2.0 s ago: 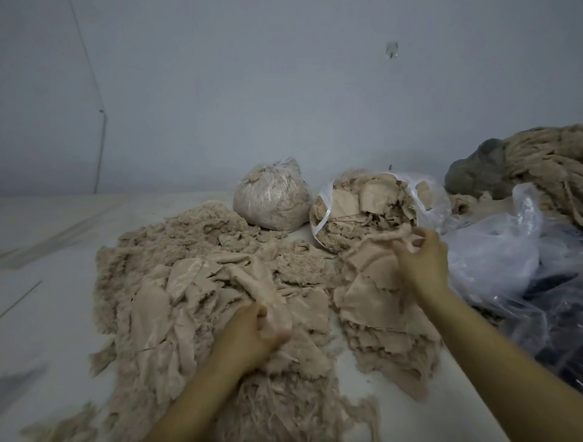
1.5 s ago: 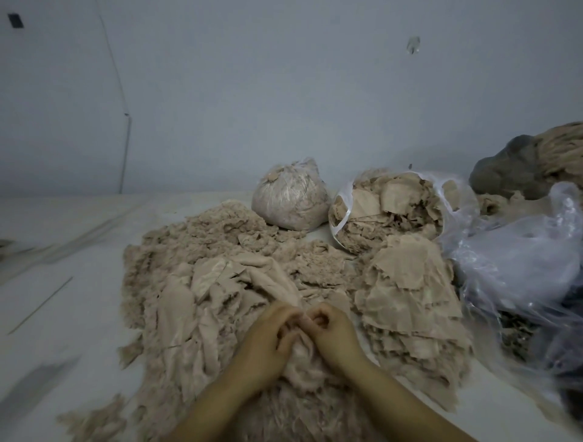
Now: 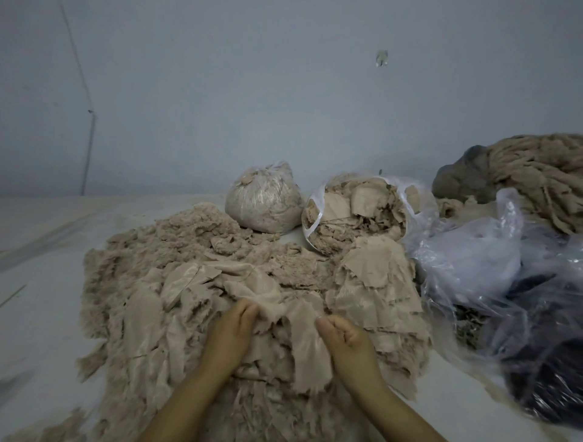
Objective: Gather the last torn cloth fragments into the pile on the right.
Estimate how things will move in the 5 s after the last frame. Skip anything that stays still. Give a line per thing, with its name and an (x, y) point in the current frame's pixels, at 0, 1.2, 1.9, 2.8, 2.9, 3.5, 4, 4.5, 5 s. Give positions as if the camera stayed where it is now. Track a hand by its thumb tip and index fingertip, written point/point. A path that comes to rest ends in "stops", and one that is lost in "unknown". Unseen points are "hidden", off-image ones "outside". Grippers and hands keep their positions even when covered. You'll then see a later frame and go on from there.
beige torn cloth fragment: (305, 342) (294, 341) (297, 343) (328, 322) (325, 327) (336, 329) (370, 277) (382, 276) (382, 276)
beige torn cloth fragment: hidden hidden hidden hidden hidden hidden hidden (297, 315) (310, 329)
left hand: (254, 302)/(261, 317) (295, 338)/(276, 361) (286, 326)/(296, 330) (313, 318)/(322, 338) (293, 317)/(290, 340) (312, 354)/(301, 375) (293, 340)/(302, 319) (289, 361)/(295, 348) (307, 318)/(292, 323)
right hand: (315, 318)/(327, 342) (312, 309)/(308, 312) (306, 322)/(309, 334) (341, 304)/(337, 322) (349, 304)/(345, 315) (369, 296)/(361, 295) (338, 287)/(341, 265) (309, 311)/(302, 295) (314, 280)/(309, 289)

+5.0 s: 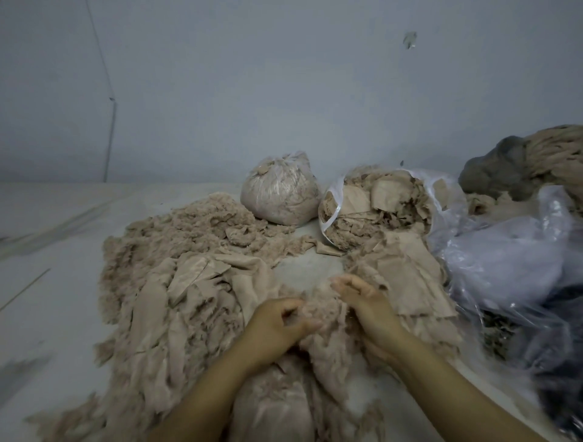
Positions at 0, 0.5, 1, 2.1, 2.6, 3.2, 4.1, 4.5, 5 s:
beige torn cloth fragment: (326, 333) (315, 337) (348, 339) (308, 342) (320, 354) (349, 356) (402, 278) stops
frayed beige cloth fragment: hidden hidden hidden hidden hidden hidden (332, 326) (344, 330) (348, 337)
left hand: (324, 320)/(308, 326) (269, 286)/(266, 320) (322, 340)/(321, 362) (291, 299)/(302, 301) (323, 320)/(323, 327) (279, 289)/(287, 314) (296, 318)/(283, 341) (299, 338)/(292, 352) (289, 358)/(285, 371)
right hand: (332, 280)/(326, 289) (357, 299)/(349, 314) (381, 277)/(370, 290) (322, 343)/(321, 355) (329, 334)/(336, 317) (352, 303)/(355, 325) (355, 300)/(345, 293) (386, 292)/(374, 291) (417, 290)/(405, 288)

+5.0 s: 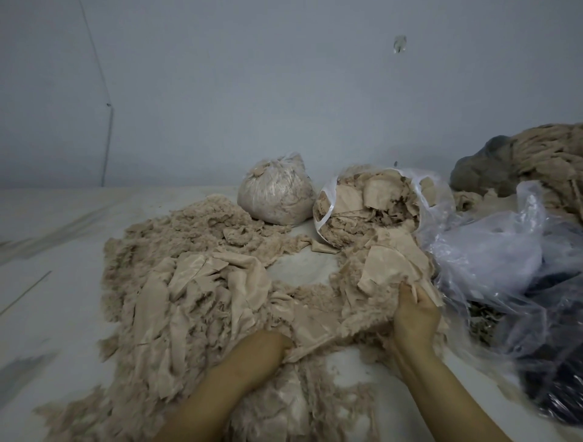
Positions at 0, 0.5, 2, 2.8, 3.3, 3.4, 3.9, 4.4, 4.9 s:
frayed beige cloth fragment: (339, 326) (309, 316) (328, 324) (352, 333) (333, 329) (345, 325) (341, 321) (389, 260) (389, 260)
left hand: (283, 348)/(280, 360) (332, 318)/(327, 311) (321, 308)/(332, 323) (320, 329)/(304, 352) (322, 318)/(315, 345) (298, 315)/(289, 339) (309, 320)/(300, 346) (271, 304)/(272, 315) (254, 287)/(258, 300)
right hand: (403, 281)/(393, 279) (305, 326)/(302, 303) (329, 312)/(322, 306) (372, 290)/(365, 305) (338, 301)/(332, 313) (373, 285)/(371, 303) (340, 276)/(347, 300) (290, 311)/(289, 312) (287, 294)/(283, 307)

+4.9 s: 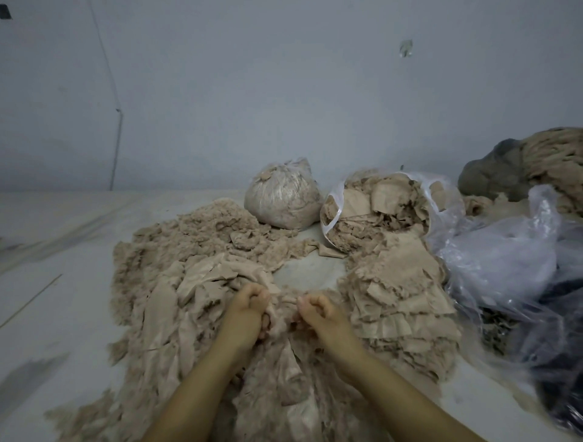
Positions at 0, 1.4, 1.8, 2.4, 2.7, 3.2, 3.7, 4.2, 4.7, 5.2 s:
beige torn cloth fragment: (284, 328) (319, 347) (344, 338) (374, 312) (405, 247) (412, 259) (412, 259) (412, 259) (412, 259) hidden
beige torn cloth fragment: hidden hidden (293, 379) (276, 367) (284, 348) (286, 334) (305, 337) (289, 324) (296, 326) (396, 247)
left hand: (264, 291)/(268, 304) (312, 303)/(307, 320) (308, 296)/(309, 323) (289, 311)/(284, 332) (291, 329)/(288, 304) (287, 310)/(283, 320) (307, 304)/(299, 304) (269, 280)/(274, 277) (283, 277)/(286, 279) (301, 342)/(289, 318)
right hand: (297, 298)/(293, 312) (321, 314)/(314, 321) (346, 289)/(349, 303) (387, 268)/(384, 287) (410, 243)/(424, 231) (316, 307)/(321, 325) (314, 300)/(309, 312) (342, 326)/(334, 346) (313, 332)/(308, 345) (400, 248)/(416, 236)

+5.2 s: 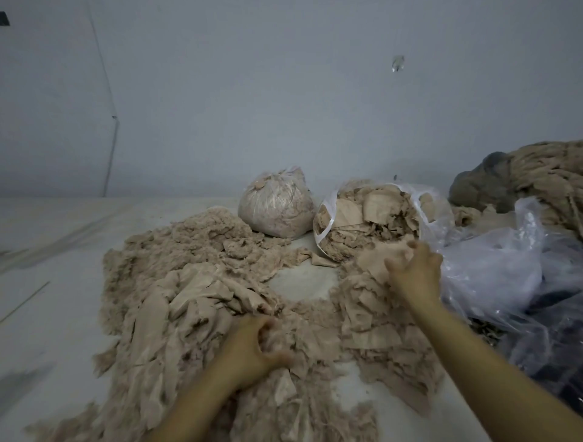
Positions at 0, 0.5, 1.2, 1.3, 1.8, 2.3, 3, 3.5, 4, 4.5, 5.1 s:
beige torn cloth fragment: (384, 258) (394, 268) stops
beige satin cloth scrap: hidden (288, 331) (289, 330) (290, 329) (298, 332) (312, 344) (332, 332) (296, 363) (308, 366) stops
left hand: (290, 353)/(279, 329) (284, 341)/(288, 302) (272, 323)/(286, 312) (270, 325)/(277, 305) (265, 327)/(281, 314) (310, 323)/(305, 337) (308, 325)/(299, 350) (303, 324)/(310, 328) (309, 328)/(318, 335) (288, 312)/(294, 330) (298, 309)/(292, 329)
right hand: (389, 259)/(405, 247) (300, 313)/(291, 312) (296, 316)/(303, 337) (294, 328)/(303, 337) (324, 324)/(329, 321) (303, 339)/(313, 345) (346, 288)/(343, 294) (307, 344)/(312, 359) (325, 335)/(318, 338) (324, 329)/(317, 330) (318, 339)/(321, 343)

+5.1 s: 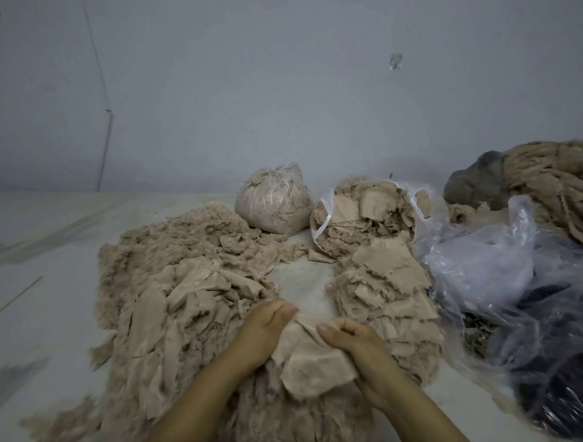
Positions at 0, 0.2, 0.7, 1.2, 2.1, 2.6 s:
beige satin cloth scrap: (310, 357) (312, 352) (300, 340) (308, 336) (307, 343) (320, 340)
left hand: (296, 303)/(290, 323) (308, 312)/(301, 328) (293, 302)/(299, 317) (282, 306)/(284, 321) (304, 297)/(303, 316) (326, 311)/(321, 324)
right hand: (316, 332)/(319, 336) (329, 313)/(326, 319) (319, 315)/(291, 330) (354, 304)/(348, 329) (306, 320)/(315, 338) (329, 299)/(322, 313)

